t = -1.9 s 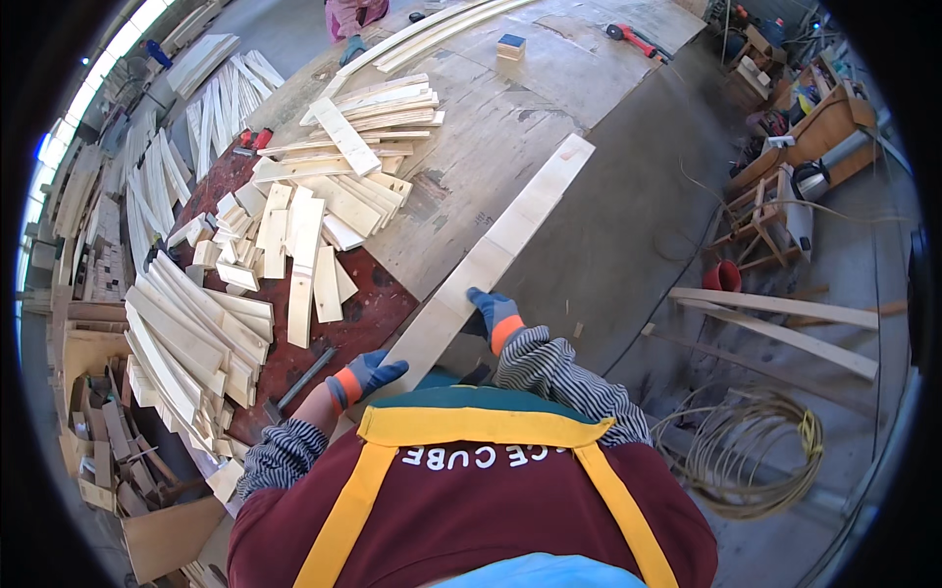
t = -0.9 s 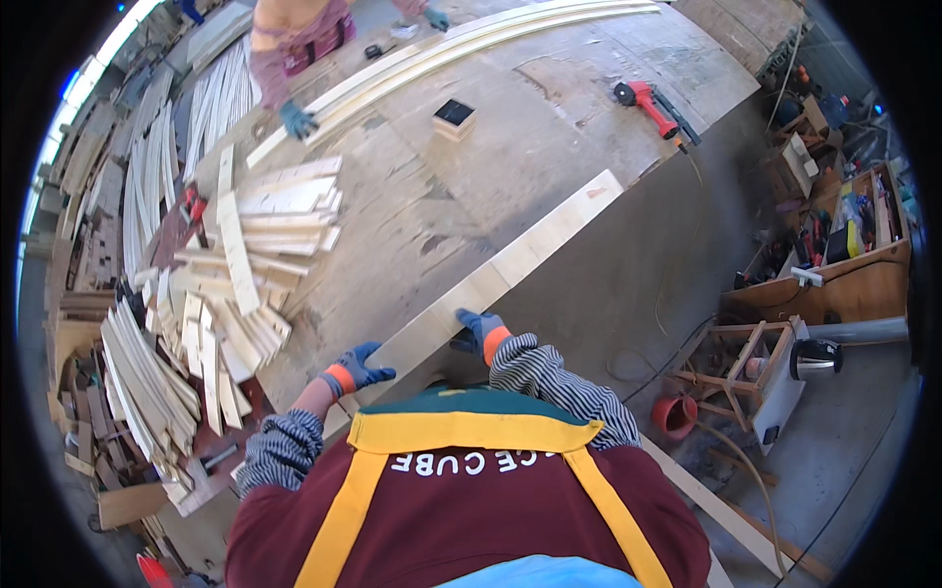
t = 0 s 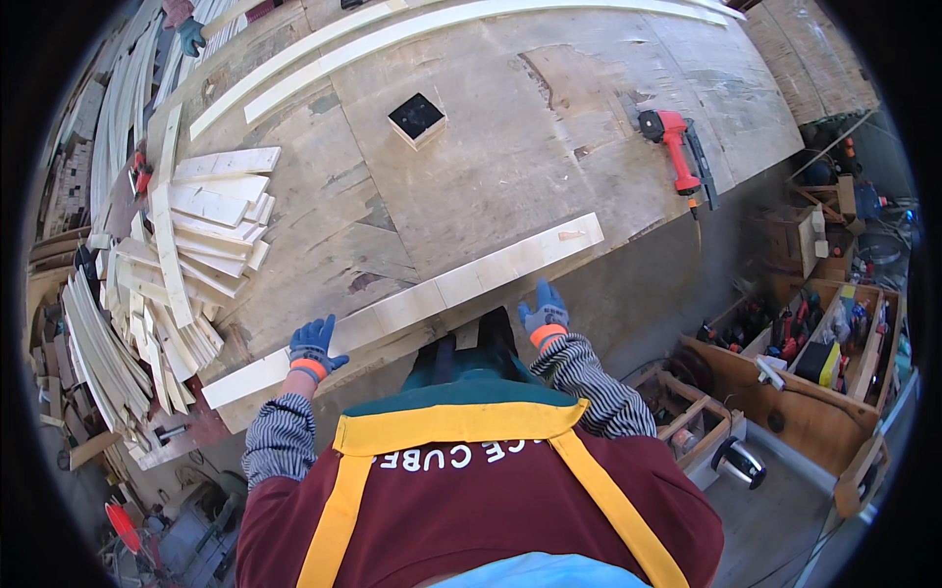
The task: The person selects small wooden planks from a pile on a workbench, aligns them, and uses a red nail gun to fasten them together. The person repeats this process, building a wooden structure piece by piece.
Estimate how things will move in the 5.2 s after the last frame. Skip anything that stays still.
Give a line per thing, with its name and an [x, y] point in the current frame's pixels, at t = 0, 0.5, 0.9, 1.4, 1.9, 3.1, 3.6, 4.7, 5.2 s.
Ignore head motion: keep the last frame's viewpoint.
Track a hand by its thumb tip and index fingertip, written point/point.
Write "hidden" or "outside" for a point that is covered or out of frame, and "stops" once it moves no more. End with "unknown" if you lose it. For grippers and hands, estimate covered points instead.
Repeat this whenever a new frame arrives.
pale curved plank: [169, 257] [169, 257] [169, 257] [173, 244] [207, 413] [271, 359] [332, 199] [346, 189] [346, 189]
tan curved plank: [206, 203] [206, 203] [206, 203] [206, 203] [210, 192] [379, 241] [331, 145] stops
left hand: [345, 357]/[329, 315] [367, 340]/[353, 320] [362, 320]/[337, 292] [209, 286]/[193, 296] [274, 430]/[268, 436] [335, 358]/[341, 359] [351, 255]/[326, 259] [191, 383]/[172, 381] [195, 401]/[177, 394]
right hand: [521, 306]/[539, 278] [551, 262]/[540, 226] [555, 265]/[555, 227] [523, 280]/[532, 244] [256, 207]/[249, 180] [460, 215]/[452, 218] [443, 181]/[443, 177] [413, 322]/[419, 309] [389, 321]/[396, 307]

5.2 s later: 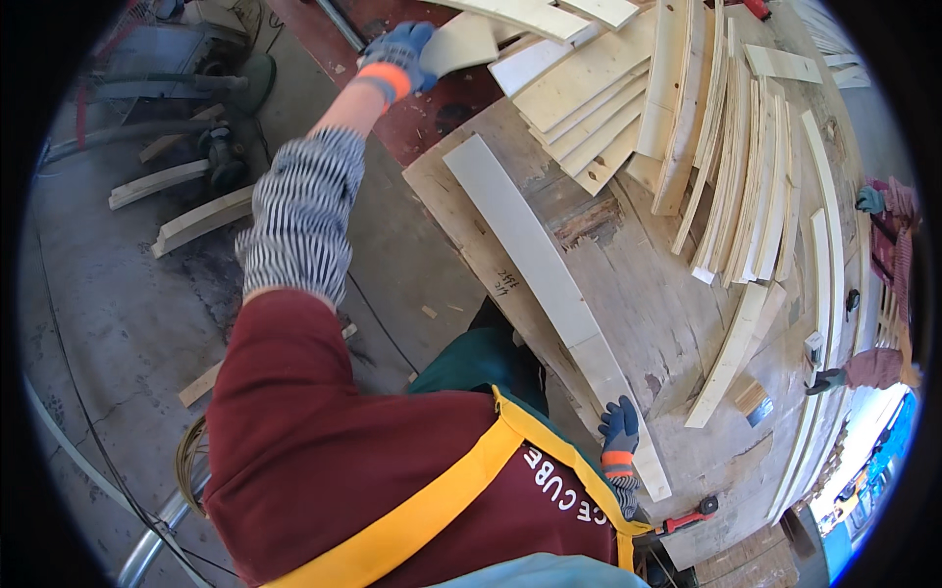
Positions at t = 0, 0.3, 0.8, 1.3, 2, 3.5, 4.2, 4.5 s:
short pale plank: [456, 44] [484, 205] [504, 218] [485, 187] [476, 175] [494, 198] [503, 207] [487, 185]
curved plank with pinkish grain: hidden hidden hidden hidden hidden [717, 327] [583, 322] [578, 314]
left hand: [429, 72]/[430, 32] [492, 192]/[506, 190] [467, 184]/[463, 135] [463, 173]/[463, 152] [463, 171]/[466, 156] [487, 210]/[498, 163] [480, 217]/[508, 162] [494, 250]/[541, 214]
right hand: [617, 409]/[621, 397] [603, 395]/[607, 380] [508, 285]/[556, 246] [510, 252]/[512, 213] [508, 250]/[509, 211] [661, 398]/[678, 387] [569, 364]/[610, 334] [550, 312]/[588, 280]

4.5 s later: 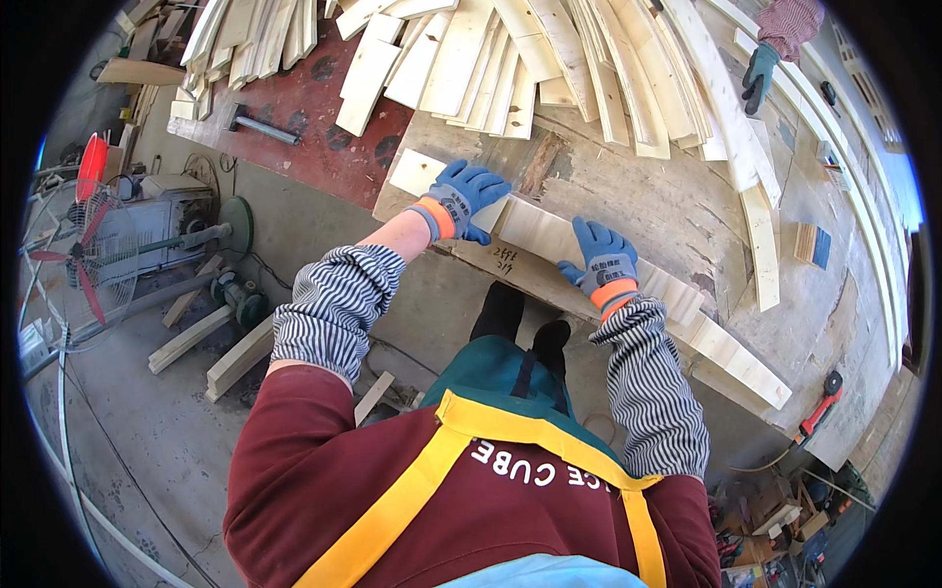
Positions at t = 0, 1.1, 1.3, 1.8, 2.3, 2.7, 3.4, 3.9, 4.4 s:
curved plank with pinkish grain: [589, 253] [600, 271] [604, 273] [594, 264] stops
curved plank with a knot: hidden [753, 154] [753, 154] [753, 154] [753, 154] [753, 154] [746, 374] [742, 365] [735, 362]
left hand: [484, 239]/[505, 186] [483, 233]/[506, 189] [486, 232]/[506, 190] [481, 233]/[504, 188] [524, 279]/[544, 210] [501, 337]/[499, 295] [681, 272]/[672, 233] [641, 328]/[665, 279] [630, 321]/[660, 281]
right hand: [564, 267]/[581, 219] [545, 265]/[555, 218] [546, 268]/[558, 218] [550, 263]/[576, 211] [652, 353]/[689, 335] [705, 183]/[736, 158] [734, 408]/[740, 381] [749, 380]/[748, 359] [746, 379]/[744, 356]

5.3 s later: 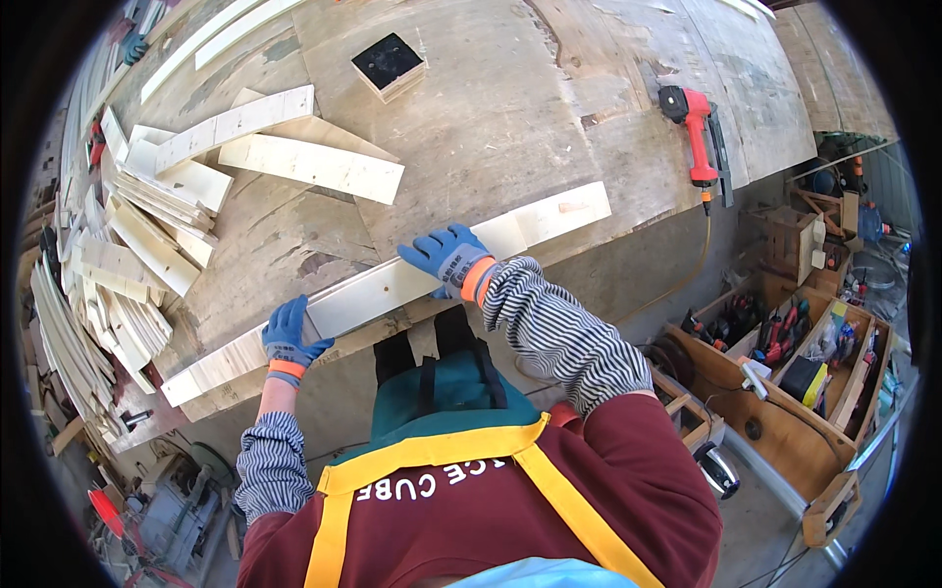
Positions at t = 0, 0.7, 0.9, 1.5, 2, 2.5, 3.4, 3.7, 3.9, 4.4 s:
curved plank with a knot: [405, 279] [375, 293] [372, 289] [398, 281] stops
short pale plank: hidden hidden [128, 371] [128, 371] [133, 363] [131, 306] [592, 225] [567, 214] stops
left hand: [329, 343]/[303, 297] [340, 337]/[313, 295] [344, 334]/[319, 284] [159, 340]/[145, 351] [160, 367]/[147, 370] [174, 323]/[165, 294] [462, 290]/[448, 234] [502, 271]/[489, 211] [518, 261]/[495, 206] [510, 255]/[497, 213]
right hand: [438, 295]/[406, 248] [451, 285]/[414, 242] [454, 286]/[423, 236] [425, 296]/[428, 249] [408, 317]/[414, 270] [326, 338]/[327, 296] [599, 218]/[600, 214] [579, 209]/[578, 208] [566, 213]/[563, 222] [573, 228]/[575, 241]

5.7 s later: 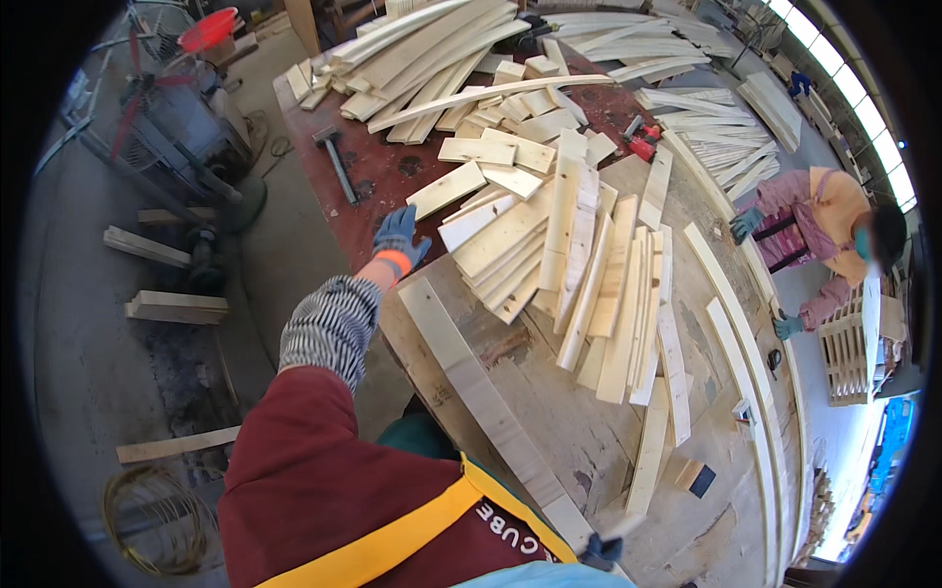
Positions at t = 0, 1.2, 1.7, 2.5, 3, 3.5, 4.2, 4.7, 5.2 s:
short pale plank: [618, 529] [548, 471] [540, 472] [525, 461] [575, 465] [465, 349] [438, 160] [427, 164] [427, 164]
short pale plank: [446, 190] [508, 185] [534, 160] [523, 142] [558, 295] [450, 309] [446, 162] [460, 159] [460, 159]
left hand: [426, 242]/[410, 206] [486, 196]/[513, 167] [516, 183]/[524, 147] [509, 166]/[499, 127] [565, 324]/[574, 294] [448, 331]/[473, 344] [467, 192]/[458, 166] [625, 527]/[643, 546] outside
right hand: [595, 535]/[619, 533] [510, 484]/[546, 487] [500, 486]/[534, 486] [490, 471]/[528, 473] [541, 476]/[564, 463] [444, 360]/[484, 345] [560, 289]/[558, 281] [792, 475]/[802, 446] unknown

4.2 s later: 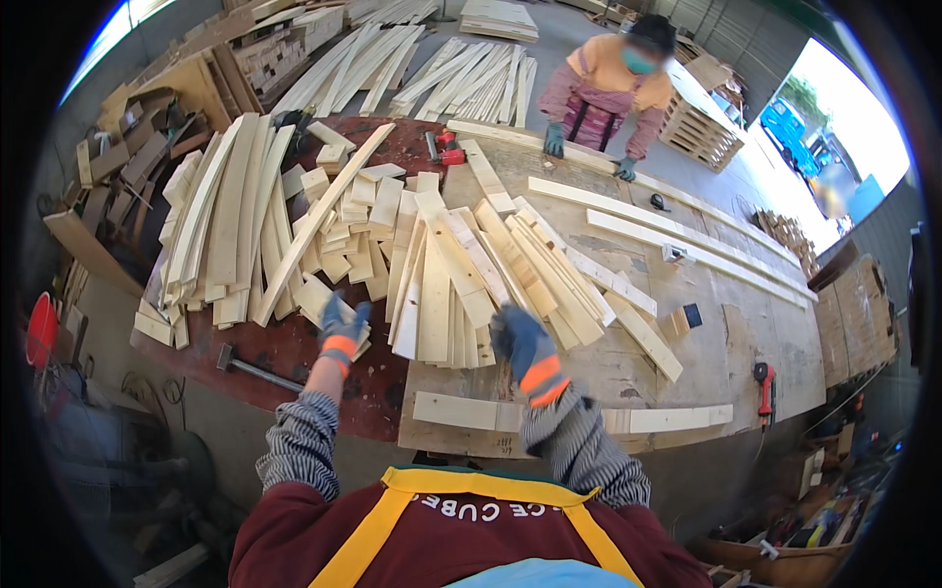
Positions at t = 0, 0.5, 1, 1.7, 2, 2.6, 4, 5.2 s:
short pale plank: [316, 301] [312, 312] [312, 312] [312, 312] [312, 312] [312, 312] [318, 311] [542, 386]
short wooden plank: [386, 203] [386, 203] [386, 203] [386, 203] [386, 203] [373, 198] [452, 283] [698, 497]
left hand: [366, 306]/[337, 292] [694, 379]/[707, 375] [696, 504]/[695, 497] [466, 410]/[467, 402] [358, 321]/[359, 324] [362, 216]/[367, 245] [349, 319]/[333, 321] [544, 428]/[533, 380]
right hand: [509, 310]/[499, 307] [740, 267]/[730, 252] [826, 301]/[819, 288] [682, 423]/[694, 412] [653, 420]/[667, 407] [614, 452]/[628, 436] [457, 317]/[464, 307] [672, 494]/[674, 490]

